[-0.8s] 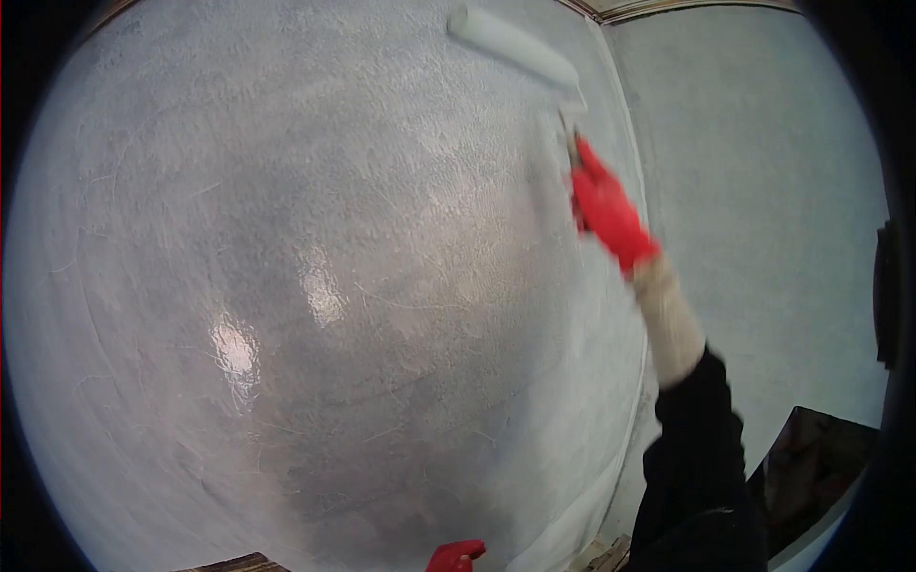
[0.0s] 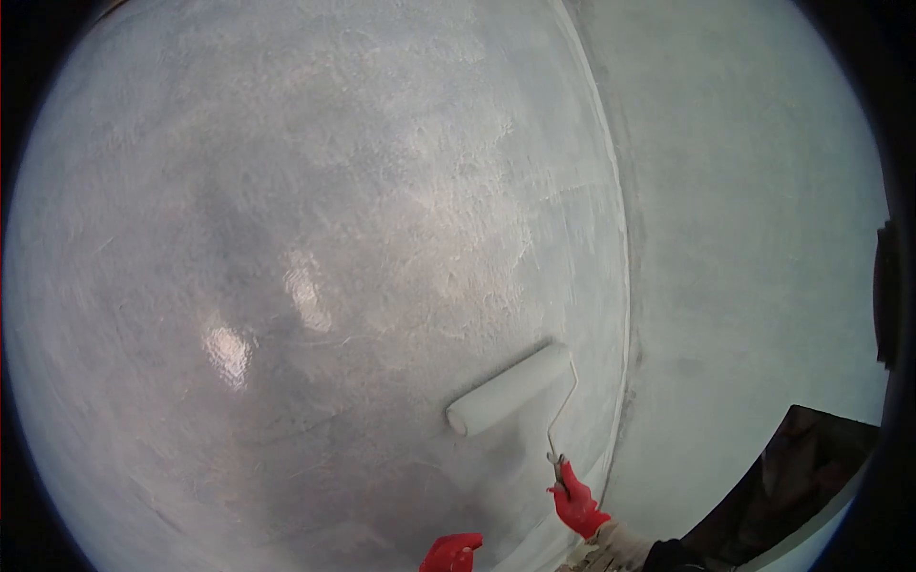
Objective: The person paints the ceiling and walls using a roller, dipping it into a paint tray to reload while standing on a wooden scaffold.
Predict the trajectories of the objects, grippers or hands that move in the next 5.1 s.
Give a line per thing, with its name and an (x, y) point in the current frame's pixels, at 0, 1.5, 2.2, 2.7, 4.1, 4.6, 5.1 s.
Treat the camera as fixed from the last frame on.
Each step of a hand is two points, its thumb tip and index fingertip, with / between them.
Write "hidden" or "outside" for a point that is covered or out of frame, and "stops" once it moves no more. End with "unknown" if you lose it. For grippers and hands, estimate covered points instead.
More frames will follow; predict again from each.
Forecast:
white paint roller: (512, 389) (553, 230) (555, 68) (585, 278) (586, 53) (600, 367) (594, 317)
left hand: (464, 544)/(474, 534) (598, 441)/(604, 437) (560, 452)/(567, 446) unknown
right hand: (558, 483)/(566, 453) (615, 341)/(620, 306) (613, 170)/(608, 146) (634, 361)/(637, 334) (586, 72)/(585, 57) (643, 409)/(642, 399) (648, 365)/(647, 357)

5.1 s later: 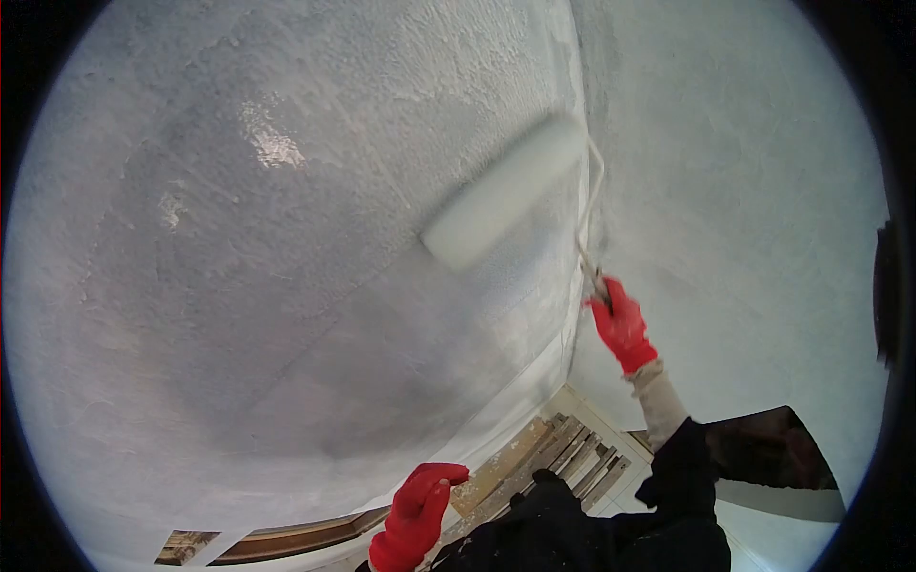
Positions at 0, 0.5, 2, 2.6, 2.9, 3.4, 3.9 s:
white paint roller: (508, 192) (529, 287) (475, 315) (500, 377) (411, 315) (446, 362) (470, 413)
left hand: (447, 481)/(462, 470) (430, 484)/(447, 477) (411, 496)/(422, 484) (401, 503)/(415, 496) (382, 515)/(391, 507) (344, 537)/(353, 531) (345, 536)/(354, 531)
right hand: (595, 294)/(598, 277) (583, 357)/(586, 348) (538, 383)/(541, 375) (554, 433)/(566, 429) (504, 411)/(509, 407) (502, 434)/(509, 431) (518, 464)/(531, 460)

